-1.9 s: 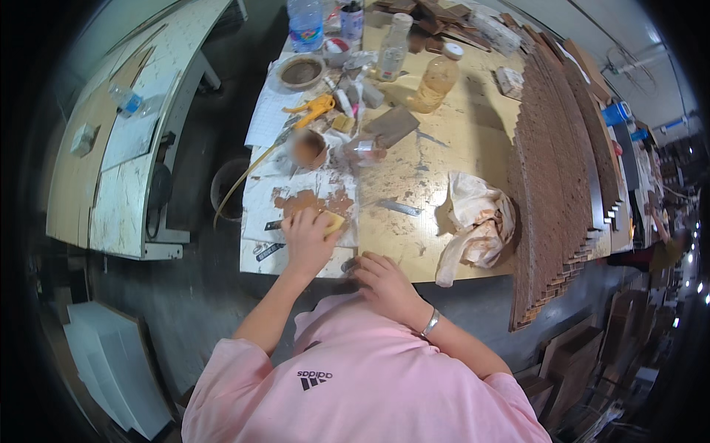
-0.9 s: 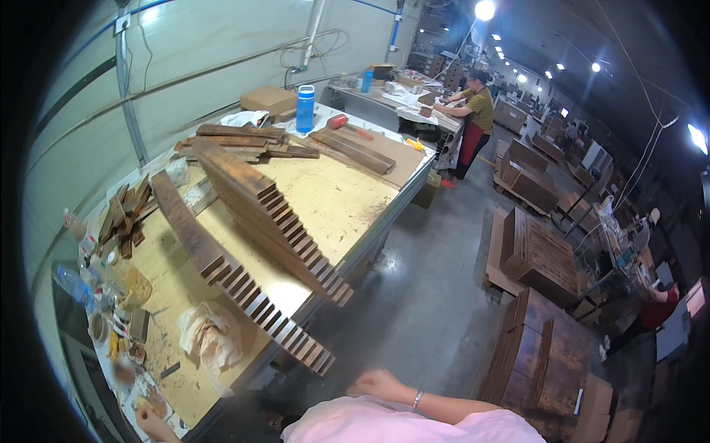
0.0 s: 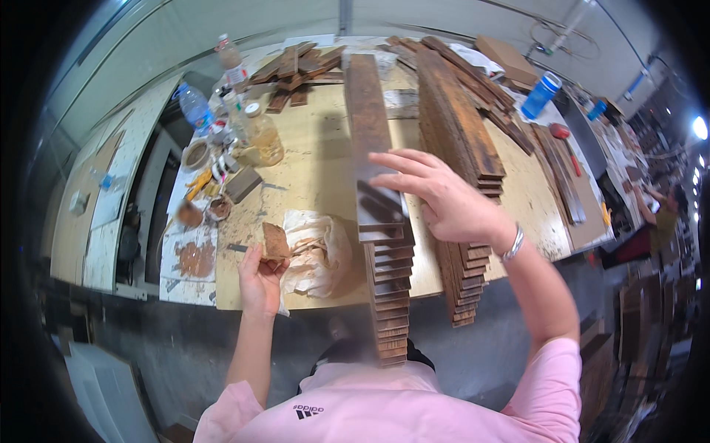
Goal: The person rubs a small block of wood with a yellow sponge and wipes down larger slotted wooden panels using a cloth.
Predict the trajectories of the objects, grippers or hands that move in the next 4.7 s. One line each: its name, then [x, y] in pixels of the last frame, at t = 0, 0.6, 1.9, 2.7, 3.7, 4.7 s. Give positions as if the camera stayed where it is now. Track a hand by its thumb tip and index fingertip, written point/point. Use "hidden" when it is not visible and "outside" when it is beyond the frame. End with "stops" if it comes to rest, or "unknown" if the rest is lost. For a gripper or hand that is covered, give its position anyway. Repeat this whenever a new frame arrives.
yellow sponge with a brown-stained face: [275, 241] [296, 328] [372, 289] [398, 244] [395, 243] [384, 244]
left hand: [257, 246]/[263, 244] [280, 341]/[285, 331] [383, 288]/[352, 286] [405, 244]/[389, 241] [394, 244]/[376, 242] [391, 246]/[373, 245]
right hand: [433, 205]/[382, 183] [382, 193]/[354, 197] [328, 178]/[344, 173] [336, 179]/[348, 173] stops

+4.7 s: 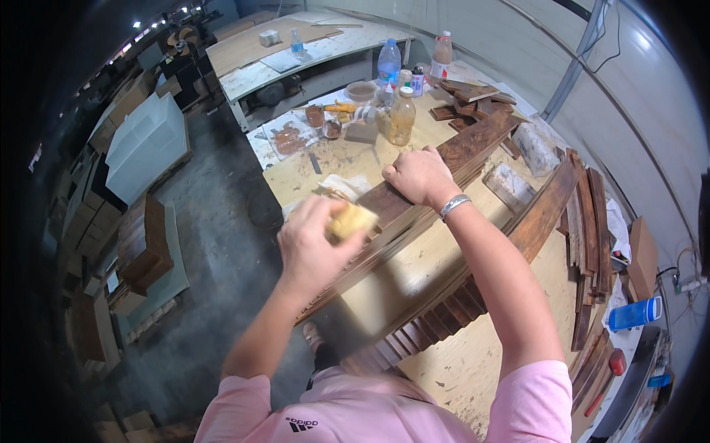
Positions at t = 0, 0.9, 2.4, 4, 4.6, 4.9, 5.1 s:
yellow sponge with a brown-stained face: [352, 221] [357, 222] [343, 199] [332, 252] [321, 247] [321, 232] [322, 231]
left hand: [356, 230]/[343, 211] [356, 232]/[350, 203] [332, 216]/[340, 187] [332, 256]/[322, 237] [325, 255]/[315, 234] [319, 234]/[312, 213] [320, 236]/[318, 214]

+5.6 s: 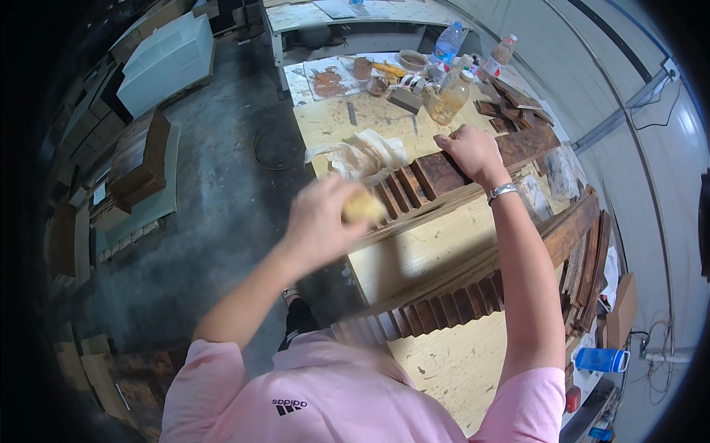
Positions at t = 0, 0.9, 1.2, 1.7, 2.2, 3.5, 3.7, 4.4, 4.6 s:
yellow sponge with a brown-stained face: [362, 208] [335, 198] [332, 223] [343, 234] [325, 233] [330, 212] [322, 223] [297, 225] [314, 274]
left hand: [362, 222]/[360, 196] [337, 212]/[330, 189] [337, 232]/[326, 210] [348, 249]/[341, 227] [327, 237]/[322, 215] [321, 219]/[328, 194] [323, 235]/[320, 214] [305, 241]/[295, 225] [315, 274]/[307, 258]

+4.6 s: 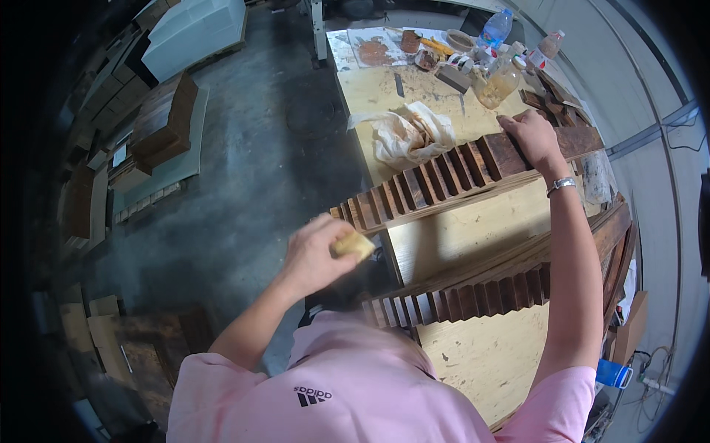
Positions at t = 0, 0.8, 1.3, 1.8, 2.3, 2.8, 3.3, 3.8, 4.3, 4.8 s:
yellow sponge with a brown-stained face: [353, 245] [330, 193] [332, 215] [333, 240] [330, 206] [326, 246] [319, 250] [305, 225] [295, 224] [305, 266]
left hand: [355, 246]/[348, 227] [332, 206]/[326, 186] [330, 228]/[327, 205] [331, 243]/[329, 222] [328, 224]/[333, 199] [318, 245]/[327, 223] [317, 255]/[315, 236] [306, 235]/[300, 217] [298, 235]/[294, 219] [303, 268]/[301, 252]
right hand: [499, 119]/[515, 133] [486, 106]/[503, 127] [493, 119]/[512, 136] stops

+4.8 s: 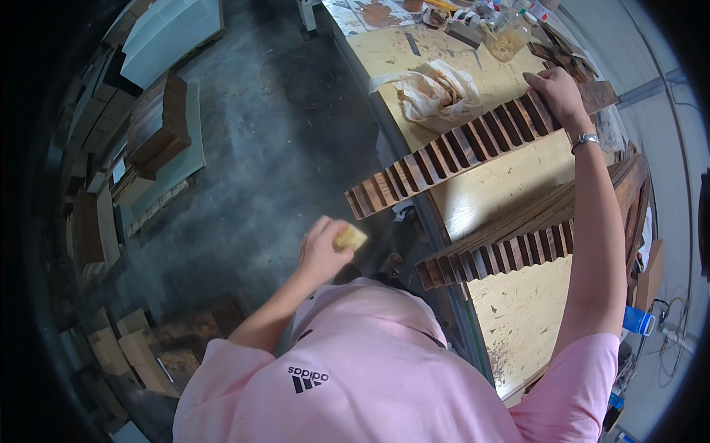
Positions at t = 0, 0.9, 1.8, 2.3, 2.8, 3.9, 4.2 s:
yellow sponge with a brown-stained face: [349, 238] [337, 212] [382, 157] [494, 238] [541, 233] [591, 215] [597, 222]
left hand: [348, 241]/[343, 225] [330, 219]/[332, 196] [380, 162]/[385, 140] [492, 237]/[503, 220] [541, 234]/[545, 214] [584, 225]/[599, 207] [592, 237]/[605, 219]
right hand: [524, 74]/[538, 86] [525, 76]/[537, 89] [603, 115]/[604, 133] [588, 169]/[589, 185] [586, 161]/[587, 185] [589, 167]/[586, 183] [588, 167]/[585, 180]

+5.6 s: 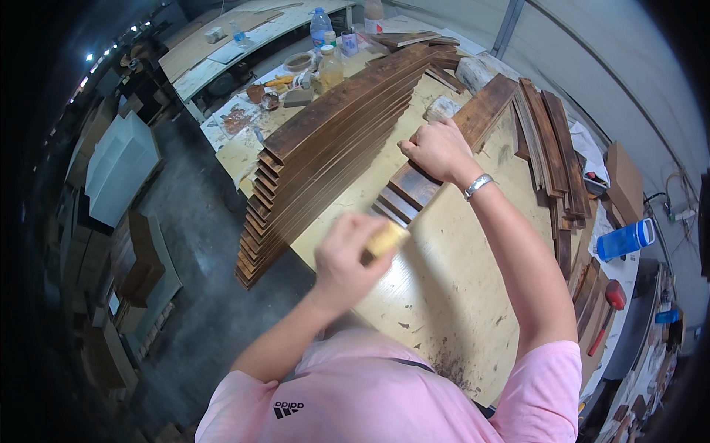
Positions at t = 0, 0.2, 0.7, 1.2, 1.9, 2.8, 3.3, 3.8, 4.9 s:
yellow sponge with a brown-stained face: [385, 239] [399, 255] [379, 212] [415, 274] [376, 268] [365, 290] [344, 288] [343, 257] [312, 280]
left hand: [385, 244]/[379, 217] [388, 254]/[388, 227] [388, 231]/[383, 205] [405, 280]/[412, 258] [373, 271]/[374, 247] [363, 298]/[364, 277] [343, 296]/[343, 276] [345, 268]/[335, 245] [324, 297]/[315, 280]
right hand: [405, 144]/[422, 158] [405, 144]/[421, 157] [404, 145]/[422, 157] [404, 144]/[420, 159] [401, 144]/[419, 155] [400, 144]/[418, 154] [405, 142]/[421, 150] [403, 140]/[419, 147] [390, 136]/[421, 147]

